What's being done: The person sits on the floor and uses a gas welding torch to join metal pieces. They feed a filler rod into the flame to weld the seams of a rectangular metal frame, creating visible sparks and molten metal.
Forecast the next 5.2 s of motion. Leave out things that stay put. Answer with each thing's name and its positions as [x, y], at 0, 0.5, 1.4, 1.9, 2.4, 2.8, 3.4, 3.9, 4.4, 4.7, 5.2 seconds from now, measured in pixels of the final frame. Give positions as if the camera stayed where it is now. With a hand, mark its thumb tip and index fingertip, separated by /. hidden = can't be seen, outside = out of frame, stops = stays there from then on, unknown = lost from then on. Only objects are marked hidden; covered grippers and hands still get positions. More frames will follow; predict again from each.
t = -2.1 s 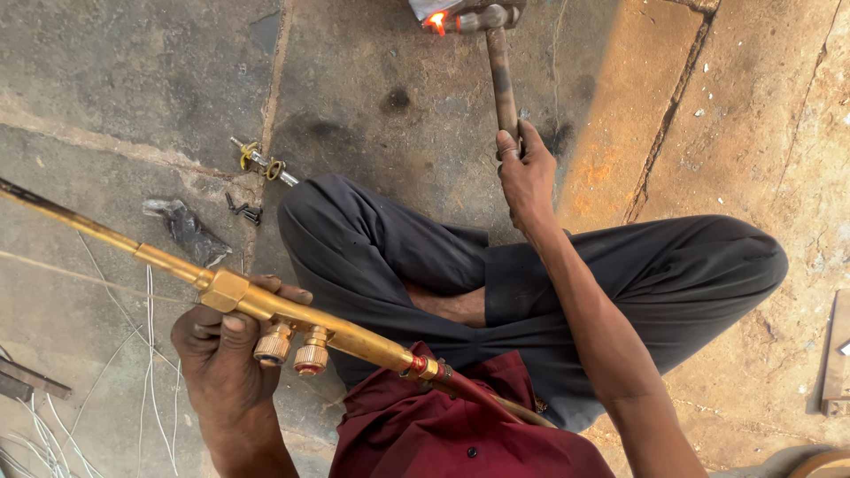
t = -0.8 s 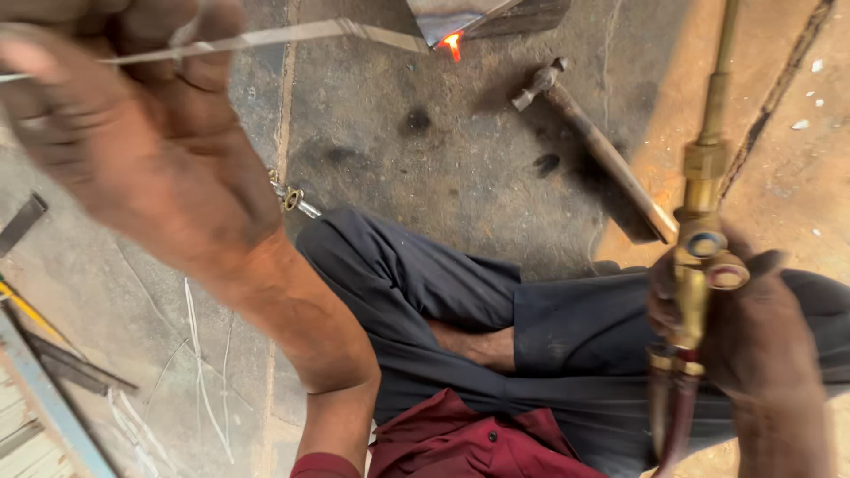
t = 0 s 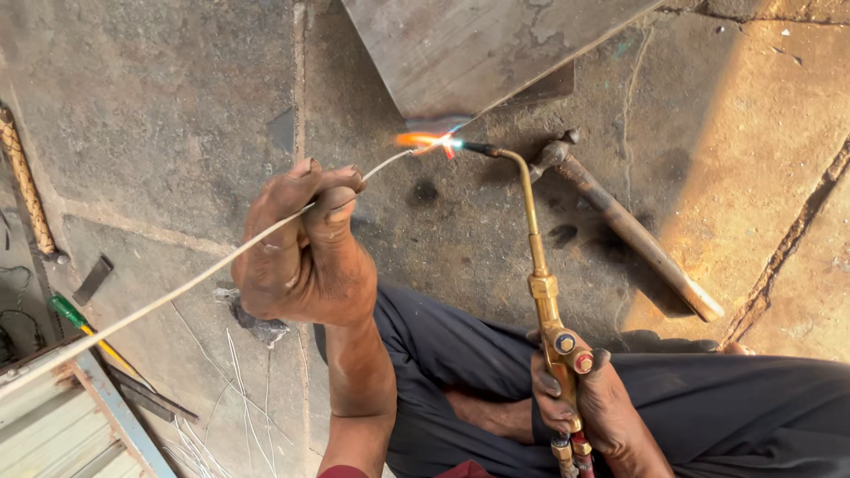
brass gas welding torch: [543, 287] [536, 286] [527, 286] [530, 287] [532, 290] [531, 292] [641, 318] [586, 320] [602, 323] [604, 325] [619, 327]
thin filler rod: [252, 243] [262, 251] [270, 248] [270, 240] [273, 236] [283, 258] [177, 260] [181, 249] [176, 251] [185, 246] [195, 242]
left hand: [333, 193]/[303, 172] [339, 191]/[309, 170] [342, 195]/[314, 179] [337, 193]/[310, 180] [344, 191]/[313, 176] [364, 199]/[336, 183] [68, 334]/[97, 290] [145, 270]/[171, 252] [150, 271]/[180, 253] [158, 264]/[189, 251] [171, 261]/[194, 244]
right hand: [607, 348]/[531, 338] [601, 350]/[525, 336] [590, 348]/[518, 337] [594, 346]/[521, 337] [597, 351]/[524, 341] [594, 355]/[523, 343] [649, 380]/[600, 370] [612, 401]/[583, 371] [625, 411]/[602, 373] [622, 415]/[603, 374] [638, 421]/[617, 383]

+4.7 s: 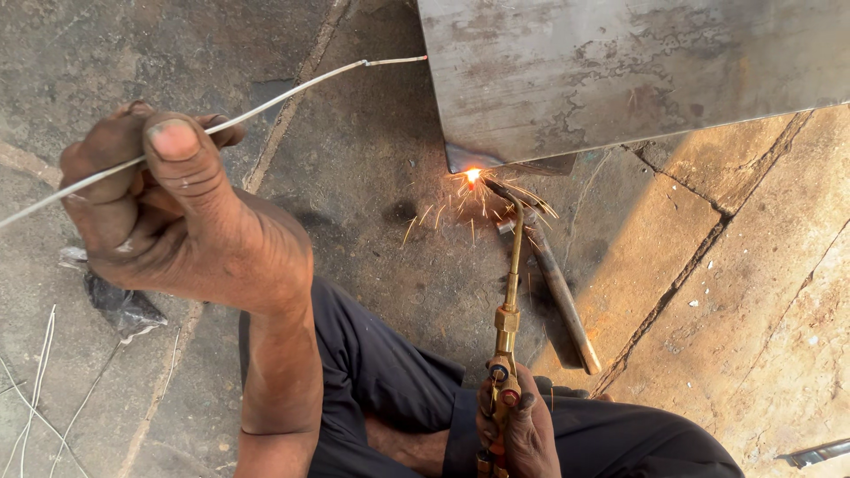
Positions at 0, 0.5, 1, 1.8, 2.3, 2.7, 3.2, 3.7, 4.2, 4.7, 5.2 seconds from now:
brass gas welding torch: [507, 321] [515, 324] [514, 327] [567, 323] [536, 325] [542, 328] [543, 329] [680, 347] [667, 361] stops
thin filler rod: [203, 131] [220, 131] [226, 134] [239, 209] [346, 339] [350, 348] [350, 350] [314, 279] [347, 283] [354, 292] [352, 293]
left hand: [176, 142]/[181, 141] [193, 144]/[193, 134] [206, 146]/[201, 140] [235, 204]/[225, 204] [431, 322]/[427, 315] [438, 330]/[431, 320] [436, 335]/[430, 326] [377, 235]/[383, 231] [418, 248]/[412, 243] [425, 258]/[417, 250] [424, 260]/[417, 253]
right hand: [529, 391]/[491, 364] [535, 396]/[499, 372] [536, 400]/[498, 375] [556, 393]/[573, 385] [516, 393]/[556, 394] [523, 398]/[561, 398] [524, 400]/[562, 397] [684, 428]/[646, 416] [669, 463]/[648, 443] [678, 462]/[660, 455] [671, 462]/[658, 458]

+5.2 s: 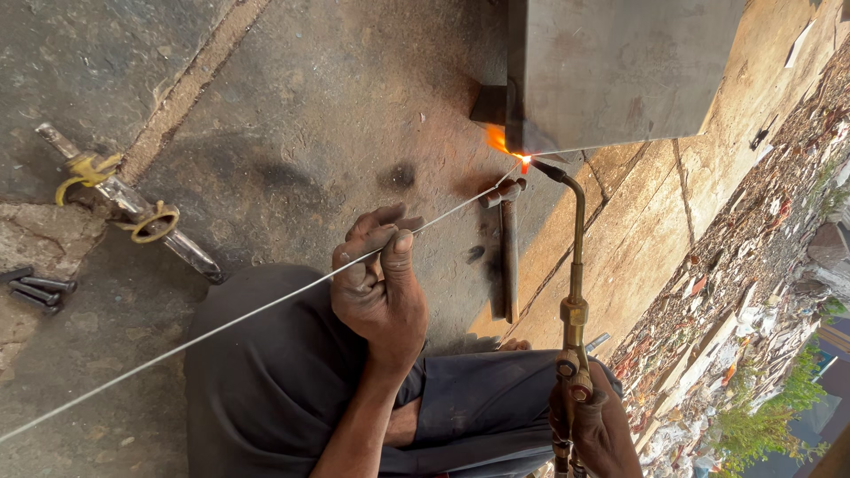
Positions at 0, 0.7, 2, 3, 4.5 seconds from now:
brass gas welding torch: [574, 312] [572, 316] [438, 262] [422, 260] [445, 267]
thin filler rod: [292, 293] [294, 294] [382, 303] [362, 285] [318, 307]
left hand: [403, 240]/[395, 232] [403, 242]/[395, 235] [436, 280]/[434, 273] [411, 272]/[407, 272] [357, 260]/[334, 242]
right hand: [595, 388]/[556, 379] [592, 394]/[554, 380] [433, 330]/[458, 330] [419, 325]/[442, 324] [474, 317]/[432, 330]

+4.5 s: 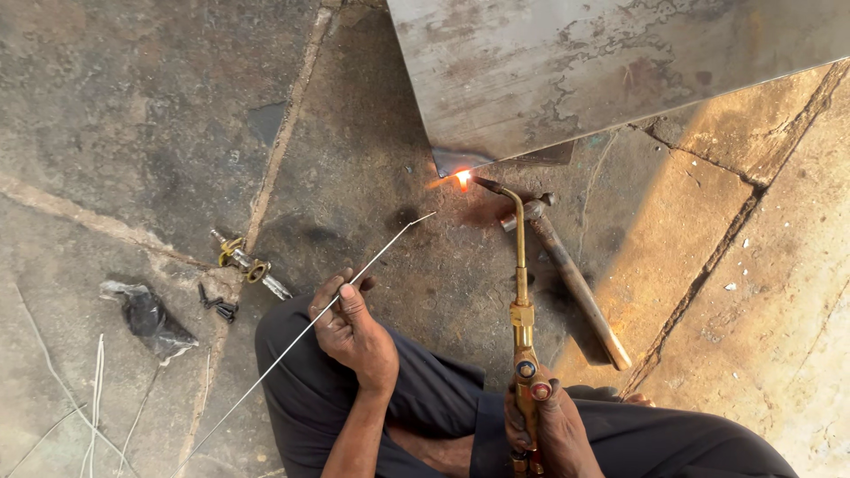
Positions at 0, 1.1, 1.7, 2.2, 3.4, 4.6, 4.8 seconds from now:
brass gas welding torch: [522, 315] [525, 316] [524, 316] [521, 319] [410, 340] [261, 422] [258, 419]
thin filler rod: [312, 323] [318, 322] [320, 320] [320, 321] [309, 186] [91, 366] [98, 364]
wooden-handled ball-peen hammer: [574, 280] [574, 280] [574, 280] [574, 280] [574, 280] [621, 184] [604, 198]
left hand: [346, 291]/[340, 279] [349, 293]/[343, 280] [351, 292]/[342, 280] [350, 293]/[342, 282] [420, 352]/[433, 322] [237, 462]/[290, 378] [237, 456]/[289, 376]
right hand: [552, 377]/[511, 385] [555, 380]/[514, 374] [553, 381]/[515, 375] [555, 381]/[513, 386] [537, 367]/[529, 335] [585, 192]/[599, 180] [569, 196]/[583, 184]

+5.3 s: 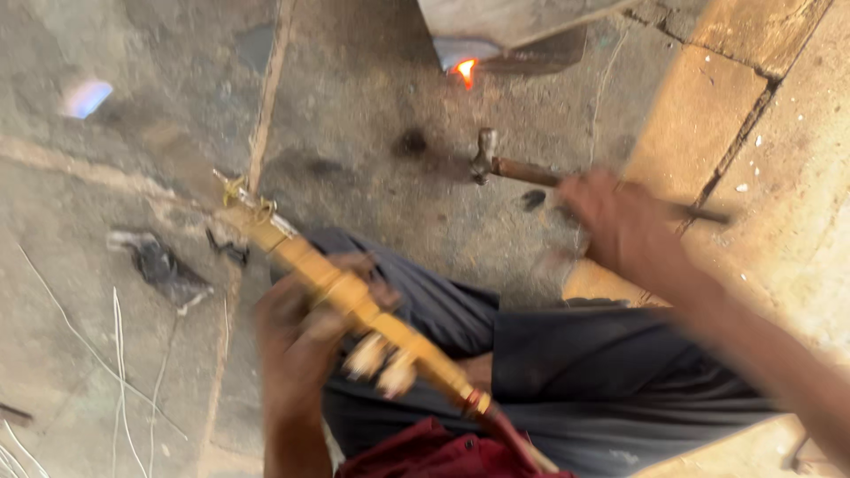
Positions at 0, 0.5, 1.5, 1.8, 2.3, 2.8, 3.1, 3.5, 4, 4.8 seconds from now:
brass gas welding torch: [339, 288] [565, 210] [524, 203] [515, 201] [513, 202] [516, 205] [513, 207] [552, 206] [557, 212] [559, 214]
thin filler rod: [297, 259] [429, 257] [466, 210] [263, 138] [268, 204] [66, 148] [156, 231] [194, 173] [265, 222] [267, 221]
wooden-handled ball-peen hammer: [584, 189] [653, 198] stops
left hand: [341, 301]/[357, 262] [559, 275]/[563, 239] [463, 235]/[451, 173] [312, 199]/[275, 158] [231, 197]/[236, 175] [100, 192]/[174, 183] [33, 232]/[121, 205] [203, 206]/[217, 194] [296, 197]/[302, 186] [300, 189]/[302, 182]
right hand: [544, 247]/[567, 189] [578, 266]/[542, 282] [577, 264]/[511, 274] [564, 259]/[508, 274] [560, 260]/[507, 273] [560, 262]/[509, 276] [559, 265]/[508, 275] [583, 273]/[534, 270] [586, 282]/[543, 276] [587, 285]/[545, 274]

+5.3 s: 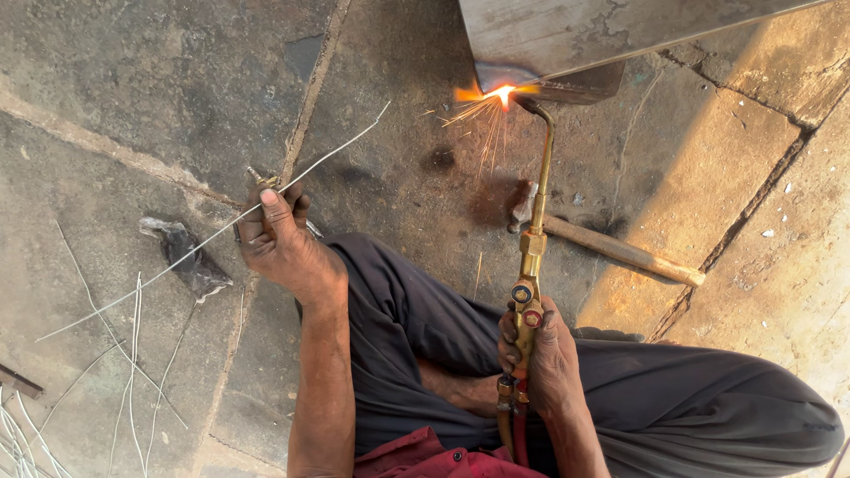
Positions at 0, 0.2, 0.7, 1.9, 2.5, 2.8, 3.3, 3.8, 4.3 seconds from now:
brass gas welding torch: [534, 244] [535, 246] [559, 289] [580, 239] [584, 243] [608, 260] [679, 240] [619, 240] [622, 237]
thin filler rod: [228, 224] [230, 225] [295, 207] [509, 315] [490, 308] [433, 293] [325, 242] [369, 253] [371, 248]
left hand: [271, 192]/[276, 191] [271, 192]/[274, 191] [278, 222]/[298, 213] [542, 299]/[537, 287] [523, 284]/[521, 280] [453, 279]/[454, 276] [333, 233]/[329, 217] [362, 255]/[344, 248] [363, 256]/[348, 246]
right hand: [556, 314]/[515, 307] [556, 316]/[514, 309] [585, 362]/[557, 340] [599, 319]/[643, 301] [603, 323]/[647, 305] [646, 352]/[682, 335] [742, 263]/[678, 297] [693, 300]/[640, 322] [688, 295]/[632, 306]

